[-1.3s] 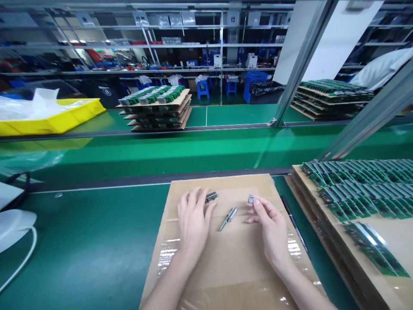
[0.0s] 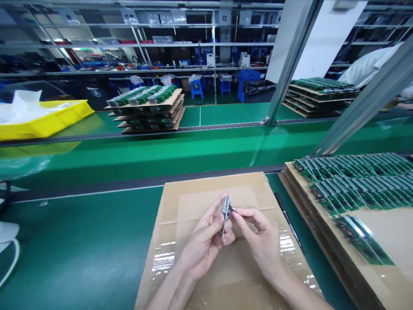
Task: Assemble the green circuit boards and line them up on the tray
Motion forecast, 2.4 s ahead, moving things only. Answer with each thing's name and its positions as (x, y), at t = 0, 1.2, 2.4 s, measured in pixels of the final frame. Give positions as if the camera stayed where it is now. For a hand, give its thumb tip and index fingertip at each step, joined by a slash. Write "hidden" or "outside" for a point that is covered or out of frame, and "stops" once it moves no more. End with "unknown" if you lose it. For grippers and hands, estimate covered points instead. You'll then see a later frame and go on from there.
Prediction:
left hand: (226, 212)/(227, 194) (236, 220)/(225, 196) (220, 209)/(223, 216)
right hand: (235, 218)/(231, 214) (237, 211)/(228, 211) (237, 204)/(231, 209)

